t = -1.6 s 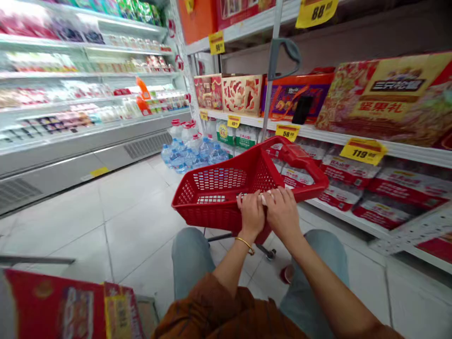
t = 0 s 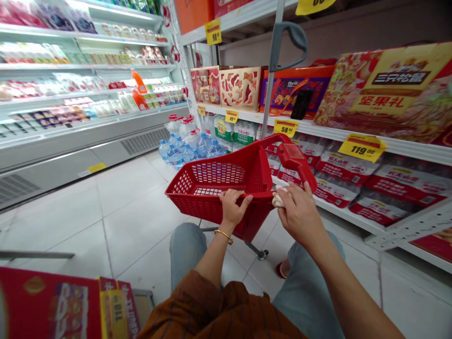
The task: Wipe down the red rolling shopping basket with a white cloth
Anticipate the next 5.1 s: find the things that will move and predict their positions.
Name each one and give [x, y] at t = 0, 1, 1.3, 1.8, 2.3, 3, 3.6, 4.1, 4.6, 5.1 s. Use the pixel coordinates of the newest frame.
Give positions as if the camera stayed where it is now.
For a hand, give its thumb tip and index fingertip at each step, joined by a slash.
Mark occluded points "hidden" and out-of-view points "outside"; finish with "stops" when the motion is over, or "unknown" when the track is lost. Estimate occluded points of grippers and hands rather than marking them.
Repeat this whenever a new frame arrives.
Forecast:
red rolling shopping basket: [237, 183] [235, 180] [236, 180] [239, 178] [245, 177] [243, 178] [242, 178] [239, 177] stops
white cloth: [278, 198] [284, 201] [281, 203] [280, 207] [287, 211] [290, 212] [277, 214] [261, 208] [262, 203] [267, 197]
left hand: [250, 195]/[246, 197] [278, 196]/[271, 195] [275, 197]/[266, 196] [272, 197]/[263, 196] [273, 198]/[263, 197] [265, 200]/[259, 198] [265, 204]/[266, 207] [252, 201]/[250, 204] [250, 198]/[246, 203] [244, 198]/[243, 203]
right hand: [280, 203]/[276, 190] [282, 204]/[280, 192] [280, 206]/[277, 195] [279, 208]/[274, 196] [287, 214]/[279, 197] [290, 217]/[280, 200] [275, 217]/[267, 200] [262, 213]/[252, 198] [262, 208]/[252, 195] [266, 201]/[256, 189]

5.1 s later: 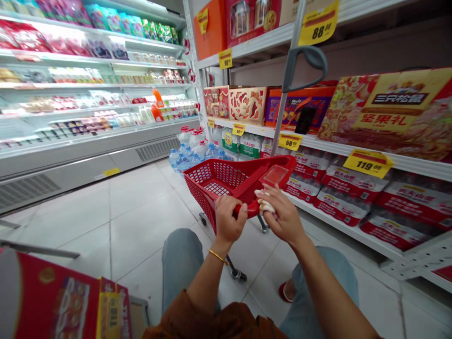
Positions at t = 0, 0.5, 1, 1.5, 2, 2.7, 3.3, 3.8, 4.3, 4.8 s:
white cloth: [266, 205] [255, 212] [265, 197] [252, 213] [262, 196] [242, 203] [237, 208] [243, 201] [248, 195] [266, 186]
left hand: [245, 204]/[244, 210] [245, 206]/[248, 211] [248, 207]/[246, 209] [243, 207]/[243, 213] [240, 207]/[240, 213] [216, 209]/[218, 214] [228, 207]/[234, 201] [237, 212]/[238, 204] stops
right hand: [266, 209]/[256, 196] [254, 215]/[244, 202] [264, 201]/[254, 192] [252, 217]/[241, 203] [260, 200]/[251, 192] [241, 206]/[235, 197] [237, 211]/[230, 196] [241, 213]/[232, 203] [252, 203]/[245, 197] [269, 189]/[265, 187]

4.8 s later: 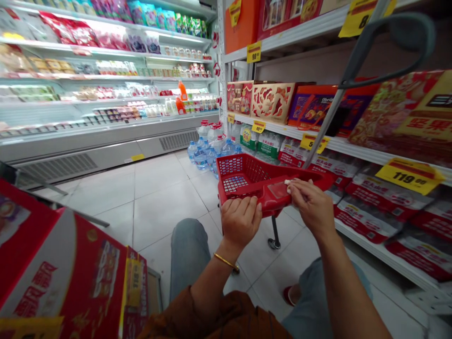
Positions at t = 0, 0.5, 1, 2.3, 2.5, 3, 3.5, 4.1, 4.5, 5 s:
white cloth: [288, 186] [259, 194] [280, 188] [269, 188] [268, 188] [267, 188] [279, 183] [264, 186] [281, 183] [275, 184]
left hand: [259, 206]/[258, 198] [257, 206]/[257, 199] [258, 206]/[257, 198] [250, 208]/[252, 199] [249, 207]/[251, 199] [245, 206]/[248, 198] [243, 203]/[246, 197] [242, 203]/[244, 197] [240, 201]/[241, 196] [255, 201]/[257, 187]
right hand: [292, 189]/[286, 186] [259, 202]/[254, 197] [282, 192]/[278, 190] [272, 200]/[268, 190] [274, 203]/[266, 190] [270, 201]/[264, 192] [280, 192]/[276, 184] [266, 196]/[261, 189] [283, 190]/[279, 185] [278, 191]/[273, 186]

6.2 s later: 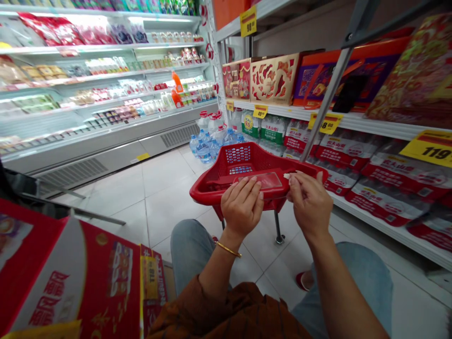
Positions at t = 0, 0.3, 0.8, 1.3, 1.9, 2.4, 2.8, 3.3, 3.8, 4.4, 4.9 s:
white cloth: [287, 176] [283, 177] [277, 178] [285, 177] [263, 179] [275, 175] [279, 176] [284, 177] stops
left hand: [260, 194]/[263, 183] [257, 195]/[262, 183] [257, 194]/[261, 183] [256, 193]/[260, 182] [255, 193]/[258, 182] [255, 192]/[259, 182] [250, 191]/[255, 183] [266, 193]/[273, 180] stops
right hand: [291, 181]/[286, 176] [263, 191]/[258, 182] [277, 187]/[273, 180] [289, 184]/[284, 178] [265, 187]/[260, 181] [279, 182]/[274, 177] [282, 182]/[278, 178] [271, 187]/[267, 180] [292, 185]/[288, 182] [269, 191]/[264, 183] [289, 183]/[285, 182]

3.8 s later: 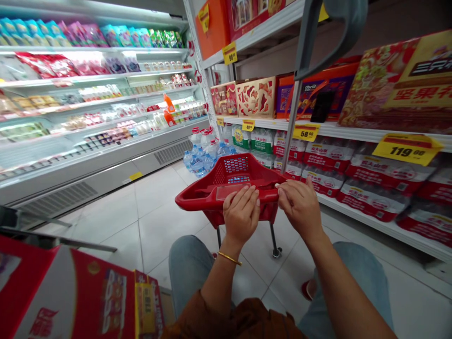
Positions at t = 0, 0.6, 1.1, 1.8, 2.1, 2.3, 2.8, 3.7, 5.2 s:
white cloth: [277, 186] [276, 186] [275, 186] [277, 186] [278, 185] [278, 185] [267, 190] [283, 197] [274, 179]
left hand: [257, 201]/[261, 192] [255, 202]/[261, 193] [257, 201]/[262, 191] [255, 202]/[261, 192] [258, 201]/[261, 192] [257, 200]/[258, 192] [250, 198]/[252, 193] [265, 202]/[270, 194] [266, 202]/[271, 195]
right hand: [280, 191]/[277, 189] [260, 199]/[256, 192] [277, 190]/[274, 189] [260, 196]/[256, 194] [268, 192]/[265, 191] [280, 188]/[276, 188] [270, 191]/[266, 190] [284, 191]/[276, 187] [281, 177]/[277, 177]

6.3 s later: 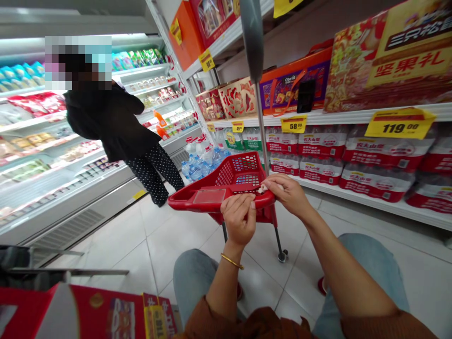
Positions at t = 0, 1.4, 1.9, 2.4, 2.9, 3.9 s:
red rolling shopping basket: [234, 186] [236, 184] [237, 185] [241, 183] [241, 182] [255, 176]
white cloth: [263, 188] [259, 192] [261, 188] [259, 190] [261, 187] [274, 191]
left hand: [252, 203]/[258, 199] [267, 205]/[267, 193] [267, 202]/[267, 194] [263, 204]/[263, 197] [260, 205]/[261, 197] [255, 202]/[256, 198]
right hand: [265, 182]/[262, 187] [267, 192]/[261, 189] [268, 188]/[262, 183] [267, 195]/[259, 190] [270, 193]/[263, 190] [275, 195]/[270, 192]

